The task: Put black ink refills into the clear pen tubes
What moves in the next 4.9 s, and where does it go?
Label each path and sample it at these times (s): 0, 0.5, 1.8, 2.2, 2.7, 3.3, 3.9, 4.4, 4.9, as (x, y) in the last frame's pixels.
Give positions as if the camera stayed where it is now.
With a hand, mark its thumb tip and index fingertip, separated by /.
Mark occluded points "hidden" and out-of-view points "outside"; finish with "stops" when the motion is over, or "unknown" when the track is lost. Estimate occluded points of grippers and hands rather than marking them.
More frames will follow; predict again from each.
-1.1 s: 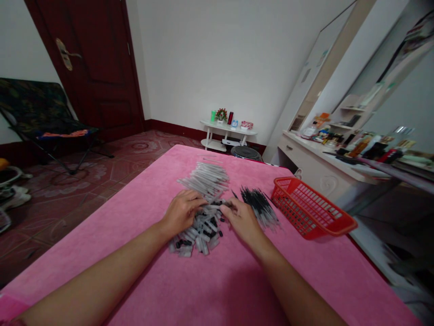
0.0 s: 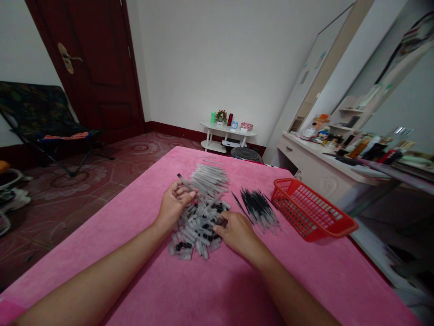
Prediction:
clear pen tube: (189, 187) (192, 190) (196, 200) (202, 205) (261, 176) hidden hidden hidden hidden
clear pen tube: hidden hidden hidden hidden hidden hidden hidden (188, 194) (200, 197)
black ink refill: hidden hidden hidden hidden hidden hidden hidden (253, 203) (232, 206)
black pen tip: (179, 176) (181, 181) (180, 194) (186, 192) hidden hidden hidden hidden hidden
clear pen cap: (218, 224) (223, 207) (222, 209) (218, 216) (250, 167) hidden hidden hidden hidden
left hand: (197, 193)/(191, 185) (201, 194)/(194, 188) (207, 202)/(196, 202) (210, 209)/(201, 204) (196, 194)/(197, 190) (190, 201)/(199, 196) (190, 201)/(196, 201) (187, 197)/(194, 193) (193, 200)/(203, 197)
right hand: (215, 228)/(219, 228) (220, 210)/(219, 211) (225, 214)/(222, 217) (220, 221)/(225, 229) (270, 187)/(264, 183) (260, 197)/(257, 197) (247, 215)/(249, 214) (259, 207)/(255, 205) (239, 209)/(234, 206)

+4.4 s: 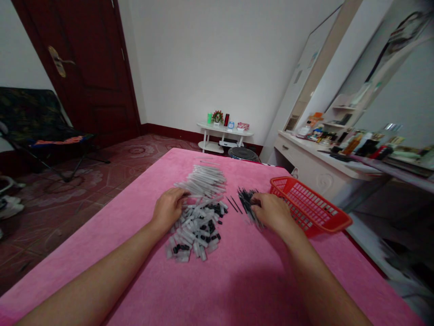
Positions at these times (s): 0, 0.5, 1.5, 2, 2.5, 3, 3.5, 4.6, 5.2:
clear pen tube: (184, 196) (197, 198) (201, 203) (180, 188) (197, 198) (202, 204) (204, 205) stops
black ink refill: (250, 203) (229, 206) (219, 204) hidden hidden hidden hidden hidden hidden
black pen tip: hidden hidden hidden (220, 217) (223, 205) (218, 207) stops
left hand: (184, 199)/(191, 195) (190, 201)/(199, 198) (193, 207)/(204, 203) (179, 190)/(181, 185) (189, 203)/(197, 199) (194, 206)/(203, 203) (194, 208)/(205, 204) stops
right hand: (256, 206)/(252, 205) (236, 209)/(231, 206) (224, 210)/(220, 204) (220, 222)/(220, 220) (225, 207)/(221, 209) (218, 211)/(219, 208) (218, 214)/(219, 210) (220, 207)/(221, 218) (217, 208)/(220, 214)

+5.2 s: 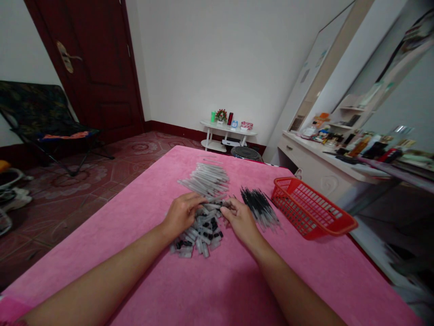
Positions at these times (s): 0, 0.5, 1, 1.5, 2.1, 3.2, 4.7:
clear pen tube: (209, 203) (209, 203) (209, 202) (210, 202) (185, 184) (187, 190) (189, 190)
black pen tip: (222, 204) (222, 204) (222, 202) (223, 202) (178, 176) (175, 183) (175, 184)
clear pen cap: hidden hidden hidden hidden hidden (217, 226) (221, 205)
left hand: (199, 205)/(209, 203) (199, 206)/(209, 203) (199, 206)/(210, 204) (200, 207)/(210, 204) (189, 189)/(186, 184) (196, 191)/(192, 188) (198, 192)/(194, 189)
right hand: (221, 206)/(223, 212) (221, 206)/(223, 213) (222, 205)/(224, 215) (222, 204)/(223, 217) (213, 229)/(215, 226) (218, 230)/(213, 228) (222, 207)/(227, 203)

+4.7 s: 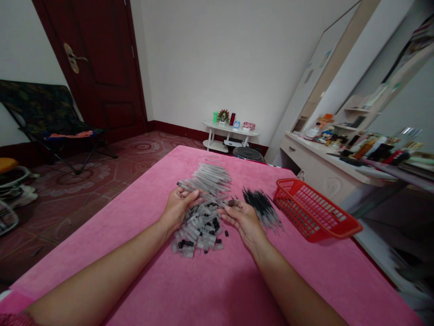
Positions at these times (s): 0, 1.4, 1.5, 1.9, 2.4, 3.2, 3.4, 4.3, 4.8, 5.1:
clear pen tube: (192, 190) (208, 202) (214, 200) (311, 185) hidden hidden hidden hidden hidden hidden
clear pen tube: hidden hidden hidden hidden hidden (202, 181) (200, 179) (214, 188) (213, 186) (201, 182)
black ink refill: hidden hidden hidden hidden (241, 202) (227, 191) (234, 186) (234, 190) hidden hidden
black pen tip: (178, 184) (195, 195) (200, 193) hidden hidden hidden hidden hidden hidden hidden
clear pen cap: (223, 206) (223, 208) (228, 204) (299, 178) hidden hidden hidden hidden hidden hidden
left hand: (201, 192)/(197, 189) (218, 210)/(210, 205) (218, 207)/(212, 201) (206, 174)/(202, 176) (220, 205)/(218, 199) (203, 177)/(203, 176) (206, 181)/(209, 176) (204, 193)/(216, 188) (207, 192)/(217, 188) (201, 183)/(207, 178)
right hand: (225, 207)/(229, 204) (219, 214)/(220, 213) (228, 208)/(225, 210) (317, 192)/(318, 194) (244, 200)/(242, 199) (230, 196)/(228, 200) (235, 189)/(233, 191) (246, 190)/(239, 191) (236, 181)/(236, 172) (229, 213)/(231, 214)

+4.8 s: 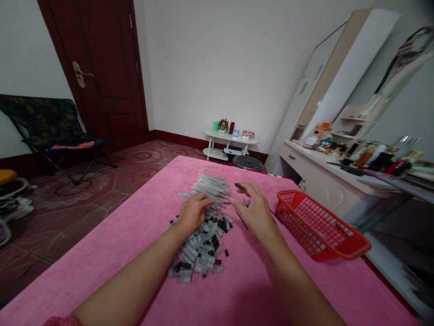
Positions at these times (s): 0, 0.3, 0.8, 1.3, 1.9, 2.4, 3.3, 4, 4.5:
clear pen tube: (212, 200) (199, 196) (207, 201) (213, 206) (215, 209) stops
black pen tip: hidden hidden (231, 224) (232, 211) stops
left hand: (206, 207)/(216, 202) (200, 198)/(205, 192) (203, 206)/(213, 201) (204, 210)/(216, 206) (207, 211)/(218, 207) stops
right hand: (235, 197)/(235, 187) (228, 231)/(231, 232) (236, 230)/(231, 231) (234, 211)/(231, 209) (233, 210)/(230, 209) (234, 208)/(233, 215) (234, 213)/(232, 211) (232, 209)/(234, 219) (230, 211)/(232, 217)

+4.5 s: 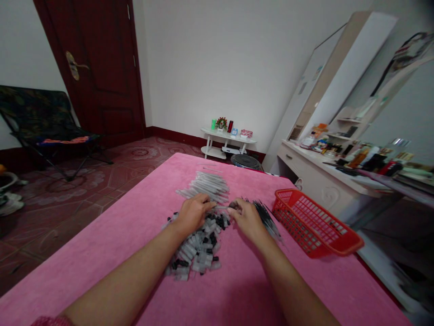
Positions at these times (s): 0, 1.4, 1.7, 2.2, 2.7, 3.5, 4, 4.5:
clear pen tube: (216, 207) (209, 204) (194, 184) (198, 193) (203, 197) (206, 201) (217, 204) (300, 189)
black pen tip: (229, 208) hidden (183, 175) (187, 183) (189, 187) (190, 192) (207, 187) hidden
clear pen cap: hidden (226, 221) (228, 211) (226, 210) (226, 207) (229, 208) (226, 212) (292, 180)
left hand: (207, 210)/(216, 207) (207, 205)/(214, 202) (206, 188)/(203, 186) (209, 192)/(206, 192) (214, 195)/(208, 197) (218, 200)/(213, 202) (226, 208)/(222, 206) (202, 194)/(205, 192)
right hand: (228, 208)/(230, 214) (228, 225)/(227, 216) (228, 213)/(228, 210) (224, 213)/(224, 210) (226, 209)/(226, 207) (228, 210)/(227, 212) (224, 215)/(226, 223) (303, 198)/(302, 197)

